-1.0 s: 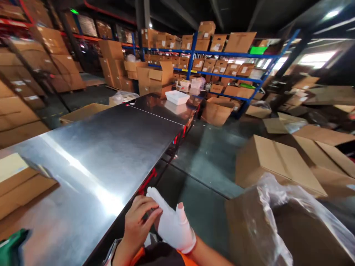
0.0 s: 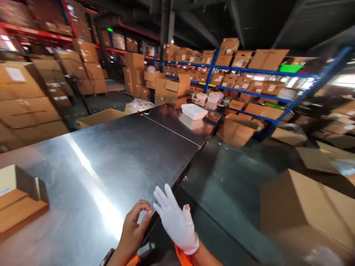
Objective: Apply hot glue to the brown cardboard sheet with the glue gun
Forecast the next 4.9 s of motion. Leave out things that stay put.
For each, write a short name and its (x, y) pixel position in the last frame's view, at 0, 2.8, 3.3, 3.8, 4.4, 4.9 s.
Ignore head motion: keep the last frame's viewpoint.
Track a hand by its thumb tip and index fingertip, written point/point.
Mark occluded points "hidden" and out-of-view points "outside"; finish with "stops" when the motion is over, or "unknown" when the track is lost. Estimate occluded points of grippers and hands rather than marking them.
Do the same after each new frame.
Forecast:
green hot glue gun: hidden outside outside (111, 219) (134, 199) (146, 182)
brown cardboard sheet: hidden outside outside (76, 238) (98, 232) (111, 216)
left hand: (151, 207)/(150, 212) outside outside (124, 235)/(122, 231) (135, 245)/(132, 229) (137, 233)/(142, 216)
right hand: (189, 202)/(165, 186) (81, 216)/(81, 223) (90, 233)/(90, 237) (114, 228)/(121, 229) (138, 201)/(143, 204) (155, 186)/(153, 179)

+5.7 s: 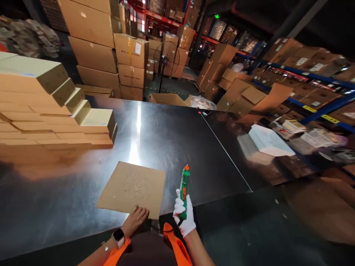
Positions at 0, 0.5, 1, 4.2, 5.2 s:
green hot glue gun: (184, 186) (185, 191) (177, 194) (153, 181) (153, 182)
brown cardboard sheet: (133, 188) (136, 187) (133, 187) (144, 192) (143, 195)
left hand: (140, 216)/(149, 212) (141, 217)/(148, 214) (170, 186)/(170, 181) (134, 211)/(135, 213) (154, 205)/(147, 211)
right hand: (185, 193)/(177, 192) (185, 201)/(177, 198) (180, 201)/(169, 201) (153, 187)/(155, 187) (166, 191)/(160, 184)

